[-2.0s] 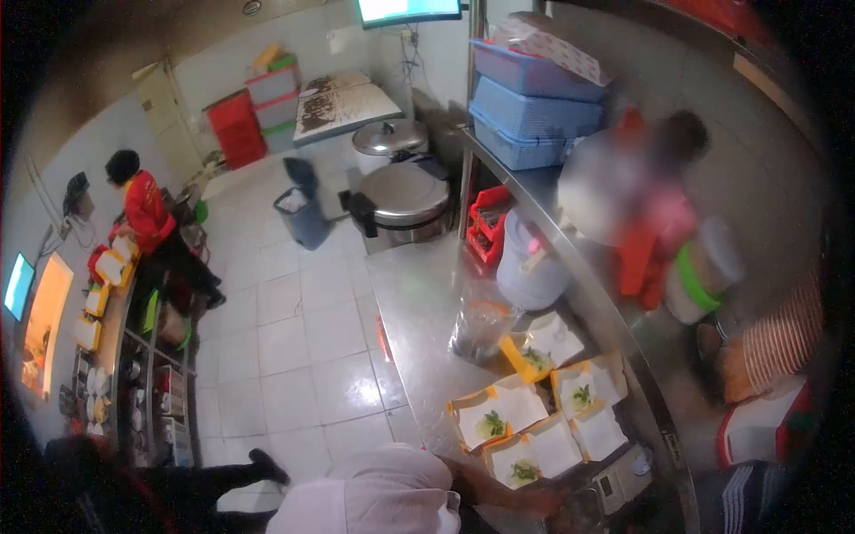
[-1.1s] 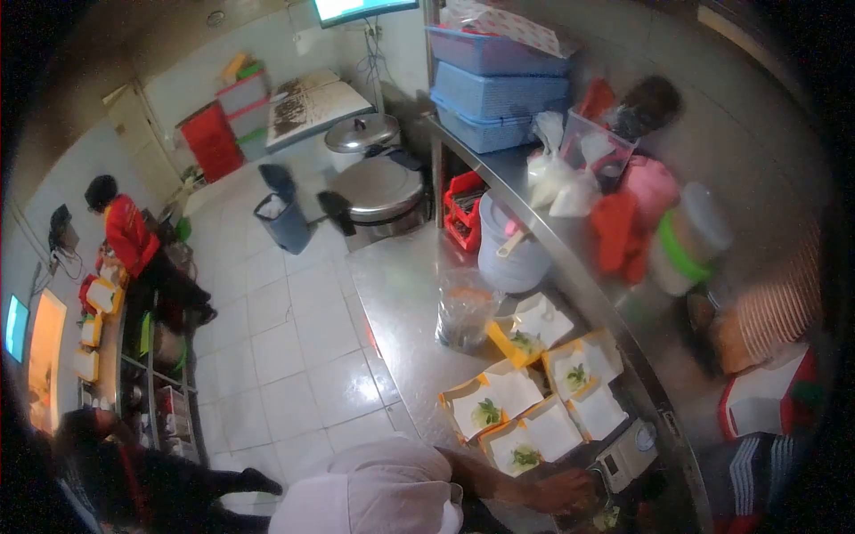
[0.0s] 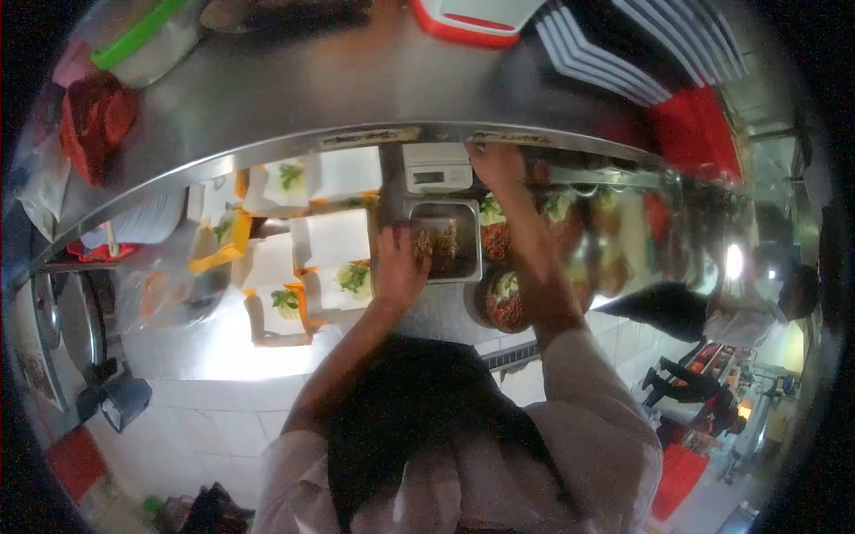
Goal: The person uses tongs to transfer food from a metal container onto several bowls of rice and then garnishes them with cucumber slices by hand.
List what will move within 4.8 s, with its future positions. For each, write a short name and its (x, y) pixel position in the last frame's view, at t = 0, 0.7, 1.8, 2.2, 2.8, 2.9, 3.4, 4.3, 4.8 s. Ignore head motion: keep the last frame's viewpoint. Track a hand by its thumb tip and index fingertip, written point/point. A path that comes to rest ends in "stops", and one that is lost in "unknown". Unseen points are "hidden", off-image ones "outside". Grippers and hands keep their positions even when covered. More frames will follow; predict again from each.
metal tongs: (478, 226) (455, 239) (511, 224) hidden hidden hidden hidden hidden hidden
left hand: (423, 250)/(409, 223) (415, 239)/(403, 228) (440, 251)/(433, 236) (437, 256)/(432, 237) (418, 258)/(418, 251) (416, 265)/(411, 250) (424, 273)/(407, 240) (426, 280)/(412, 245) (422, 281)/(410, 254)
right hand: (467, 139)/(484, 133) (468, 246)/(481, 248) (542, 254)/(545, 245) (489, 148)/(497, 141) (490, 182)/(491, 166) (463, 203)/(466, 192) (465, 207)/(474, 206) (487, 225)/(496, 228) (447, 218)/(456, 216)

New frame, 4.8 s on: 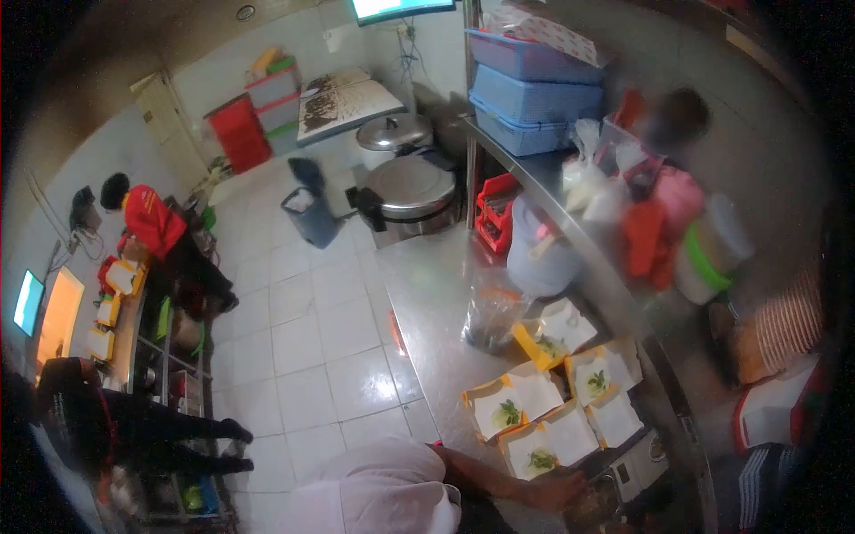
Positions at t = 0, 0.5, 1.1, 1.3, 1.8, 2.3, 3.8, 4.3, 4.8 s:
metal tongs: hidden hidden (609, 526) (608, 526) (625, 531) (669, 482) (606, 523) (605, 518) (608, 502)
left hand: (567, 504)/(582, 487) (592, 492)/(603, 479) (598, 504)/(605, 502) (601, 507)/(606, 505) (594, 498)/(603, 492) (579, 509)/(593, 505) (598, 483)/(608, 476) (592, 479)/(604, 469) (582, 486)/(594, 473)
right hand: (608, 497)/(609, 502) (623, 531)/(623, 532) outside outside outside (667, 481)/(667, 485) outside (603, 528)/(605, 531) (602, 509)/(605, 516)

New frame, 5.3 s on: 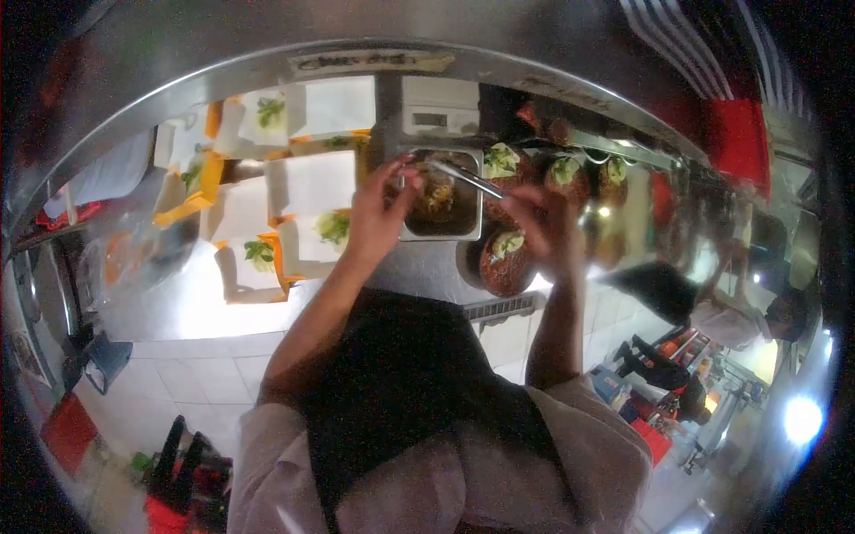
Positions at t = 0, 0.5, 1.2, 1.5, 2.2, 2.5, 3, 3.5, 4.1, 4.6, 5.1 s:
metal tongs: (470, 179) (487, 134) (488, 76) (487, 72) (453, 223) stops
small round portion cup: hidden hidden (431, 65) (431, 65) (431, 65) (430, 115) (428, 214) (425, 312) (407, 271) (410, 286) (426, 269)
portion of shredded meat: hidden hidden (430, 63) (430, 63) (430, 63) hidden hidden hidden hidden (424, 286) (586, 248)
left hand: (421, 179)/(413, 163) (454, 150)/(445, 132) (437, 205)/(431, 196) (426, 186)/(423, 177) (409, 248)/(401, 229) (358, 287)/(340, 272) (365, 316)/(345, 296) (379, 344)/(364, 331) (399, 287)/(393, 276) (395, 303)/(388, 292) (593, 250)/(585, 241)
right hand: (508, 199)/(509, 191) (530, 161)/(530, 159) (485, 78)/(498, 72) (479, 76)/(498, 66) (458, 82)/(468, 79) (421, 55)/(425, 27) (422, 69)/(428, 48) (429, 349)/(408, 311) (414, 299)/(415, 290) (425, 303)/(423, 286) (591, 256)/(593, 240)

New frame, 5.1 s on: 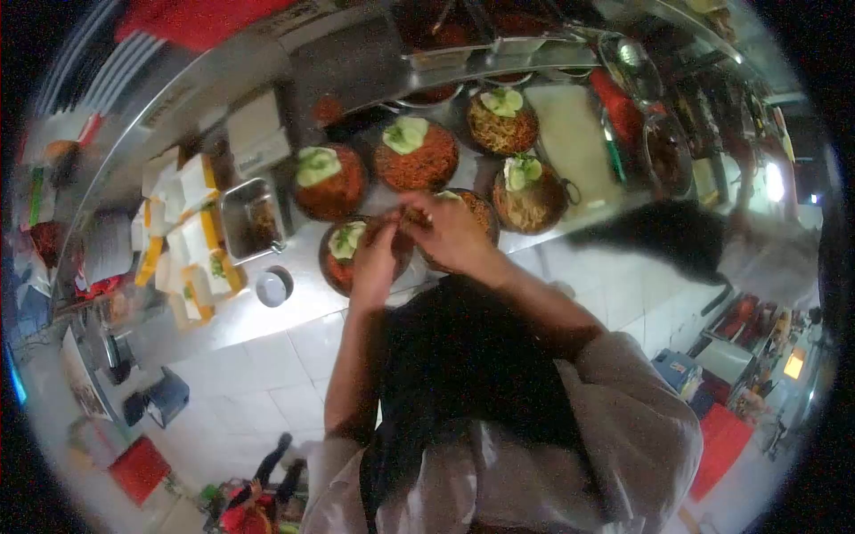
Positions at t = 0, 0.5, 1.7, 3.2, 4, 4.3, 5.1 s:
portion of shredded meat: (414, 215) (368, 157) (377, 143) (377, 147) (386, 154) (396, 150) (389, 146)
left hand: (389, 215)/(396, 207) (381, 153)/(368, 148) (393, 143)/(380, 137) (393, 144)/(387, 143) (391, 146)/(383, 145) (397, 147)/(390, 143) (386, 145)/(379, 142)
right hand: (405, 223)/(409, 202) (413, 143)/(412, 140) (421, 170)/(429, 163) (425, 160)/(429, 159) (419, 149)/(428, 136) (404, 153)/(412, 142) (415, 148)/(418, 143)

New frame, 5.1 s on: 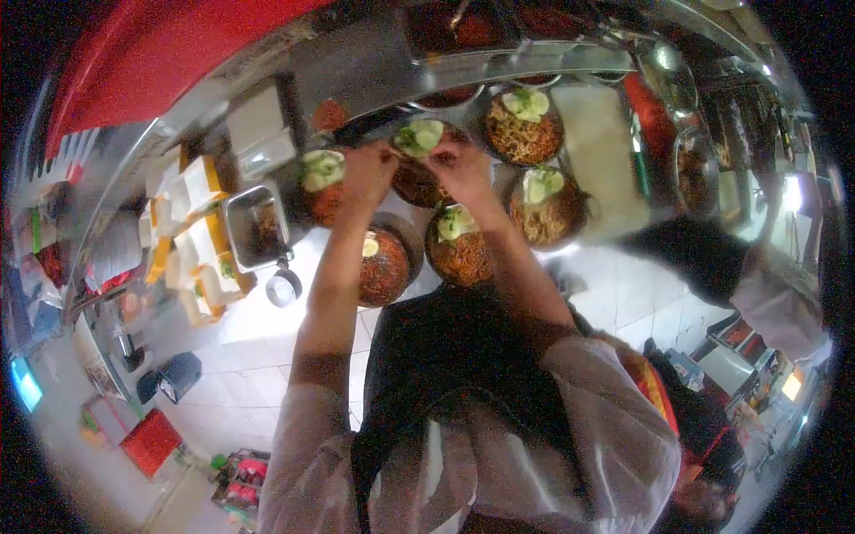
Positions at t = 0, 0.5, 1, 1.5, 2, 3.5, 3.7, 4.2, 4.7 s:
portion of shredded meat: (399, 156) (409, 163) (409, 164) (402, 161) (409, 166) (413, 176) stops
left hand: (398, 153)/(390, 149) (407, 160)/(406, 157) (404, 157)/(399, 152) (392, 160)/(389, 150) (400, 165)/(399, 150) (391, 176)/(388, 156) (390, 190)/(387, 166) (305, 253)/(340, 204) (234, 385)/(264, 304)
right hand: (428, 159)/(432, 152) (414, 165)/(421, 156) (423, 174)/(427, 165) (419, 158)/(423, 155) (425, 167)/(427, 155) (454, 180)/(454, 168) (444, 188)/(443, 171) (390, 249)/(386, 229) (311, 346)/(306, 314)

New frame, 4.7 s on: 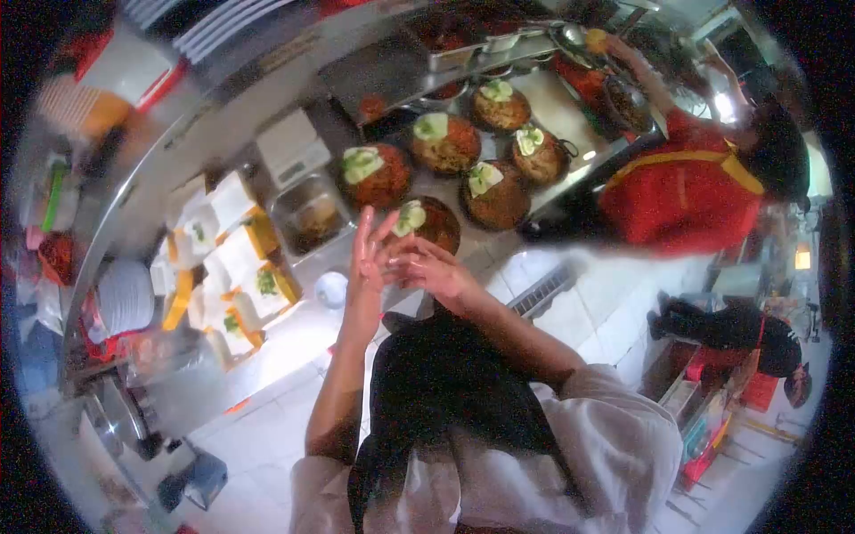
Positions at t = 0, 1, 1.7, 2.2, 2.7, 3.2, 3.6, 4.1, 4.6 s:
left hand: (359, 261)/(370, 205) (381, 269)/(355, 223) (324, 298)/(308, 286) (324, 324)/(316, 318) (212, 393)/(197, 387) (307, 469)/(307, 482) (266, 445)/(259, 451) (279, 433)/(270, 440) (269, 386)/(258, 374)
right hand: (415, 255)/(397, 238) (407, 225)/(399, 222) (420, 141)/(429, 139) (376, 184)/(372, 177) (245, 285)/(241, 271) (150, 429)/(139, 425) (157, 370)/(150, 354) (310, 272)/(311, 259) (339, 226)/(348, 200)

